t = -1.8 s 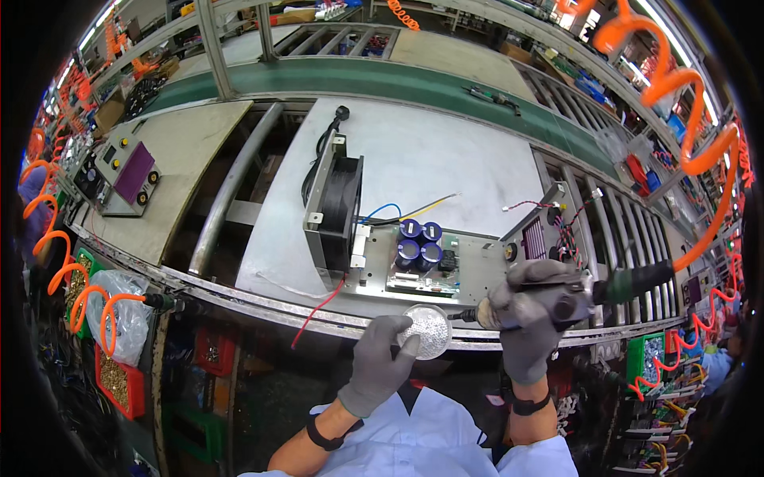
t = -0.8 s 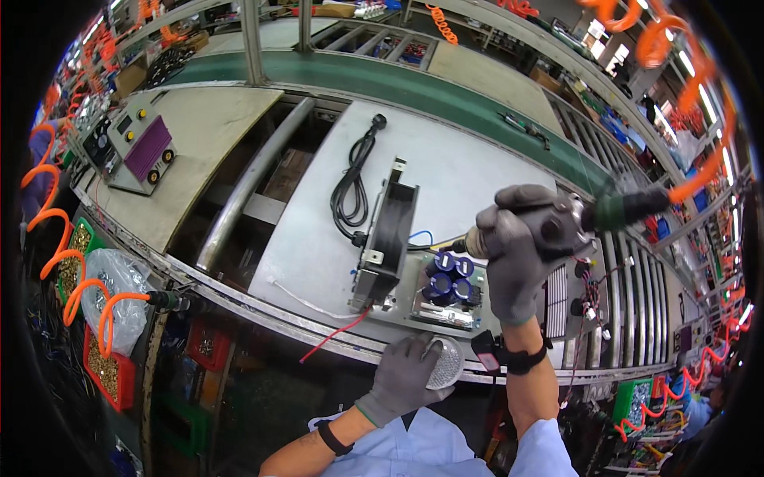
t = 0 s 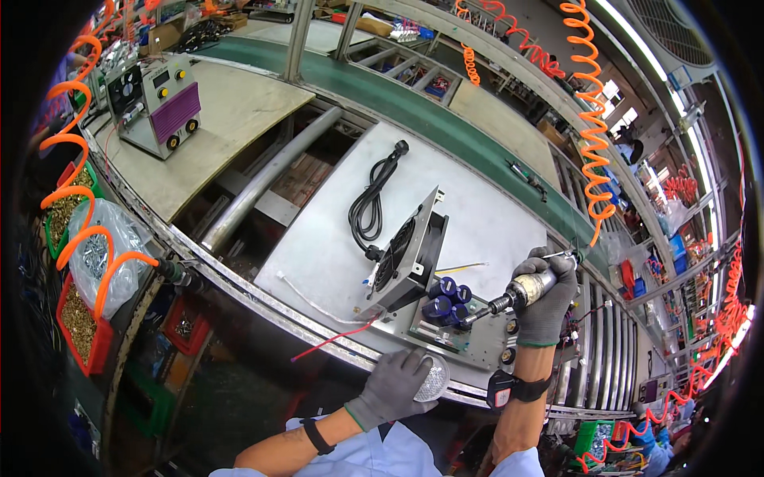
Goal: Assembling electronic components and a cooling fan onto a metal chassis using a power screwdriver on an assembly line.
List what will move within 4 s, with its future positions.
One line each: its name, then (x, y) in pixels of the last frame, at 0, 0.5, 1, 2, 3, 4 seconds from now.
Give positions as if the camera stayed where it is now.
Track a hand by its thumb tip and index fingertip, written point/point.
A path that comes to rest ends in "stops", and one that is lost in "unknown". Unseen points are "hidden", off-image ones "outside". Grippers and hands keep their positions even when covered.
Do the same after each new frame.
pneumatic screwdriver: (535, 284) (524, 253) (482, 248) (473, 163) (538, 128) (538, 128)
round dish of screws: (426, 377) (426, 377) (426, 378) (420, 378) (406, 378) (78, 380)
left hand: (433, 402)/(429, 362) (434, 401)/(429, 364) (432, 403)/(428, 365) (421, 401)/(425, 367) (411, 405)/(415, 366) (82, 370)/(71, 367)
right hand: (554, 260)/(547, 252) (531, 234)/(539, 221) (462, 241)/(467, 228) (472, 139)/(478, 141) (446, 215)/(443, 217) (479, 245)/(478, 244)

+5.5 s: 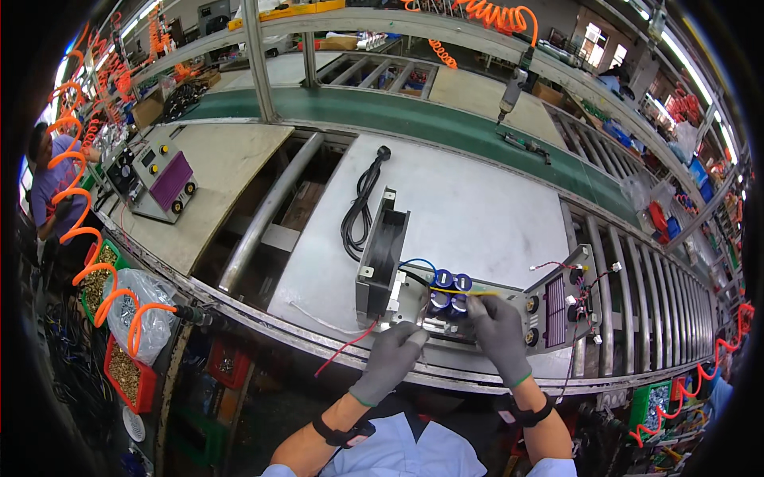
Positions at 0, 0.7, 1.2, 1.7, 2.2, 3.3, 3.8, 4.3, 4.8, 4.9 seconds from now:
yellow wire: (462, 292) (413, 271) (427, 263) stops
dark brown wire: (424, 306) (406, 314) (412, 315) (421, 316) (425, 316) (424, 308) (426, 307) stops
left hand: (423, 336)/(426, 340) (403, 349)/(397, 351) (415, 347)/(412, 353) (429, 342)/(429, 348) (430, 338)/(431, 347) (421, 334)/(430, 314) stops
right hand: (472, 299)/(469, 310) (411, 263)/(413, 257) (431, 260)/(445, 259) (436, 361)/(437, 359) (431, 362)/(429, 377) (459, 333)/(454, 327) (459, 340)/(454, 331) (456, 338)/(457, 332) (458, 338)/(460, 333) (460, 338)/(462, 334)

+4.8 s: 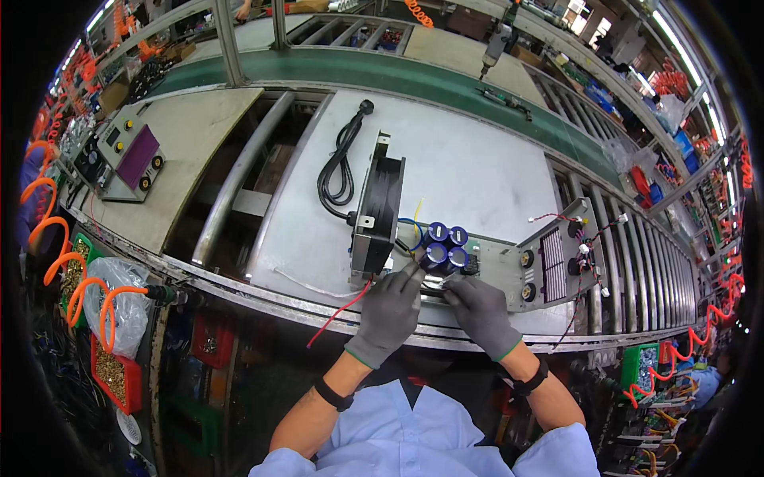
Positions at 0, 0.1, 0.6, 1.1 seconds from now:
left hand: (414, 292)/(423, 272) (414, 294)/(422, 272) (419, 260)/(424, 225) (400, 264)/(403, 239)
right hand: (449, 295)/(451, 289) (452, 294)/(454, 290) (441, 296)/(447, 289) (441, 281)/(444, 287)

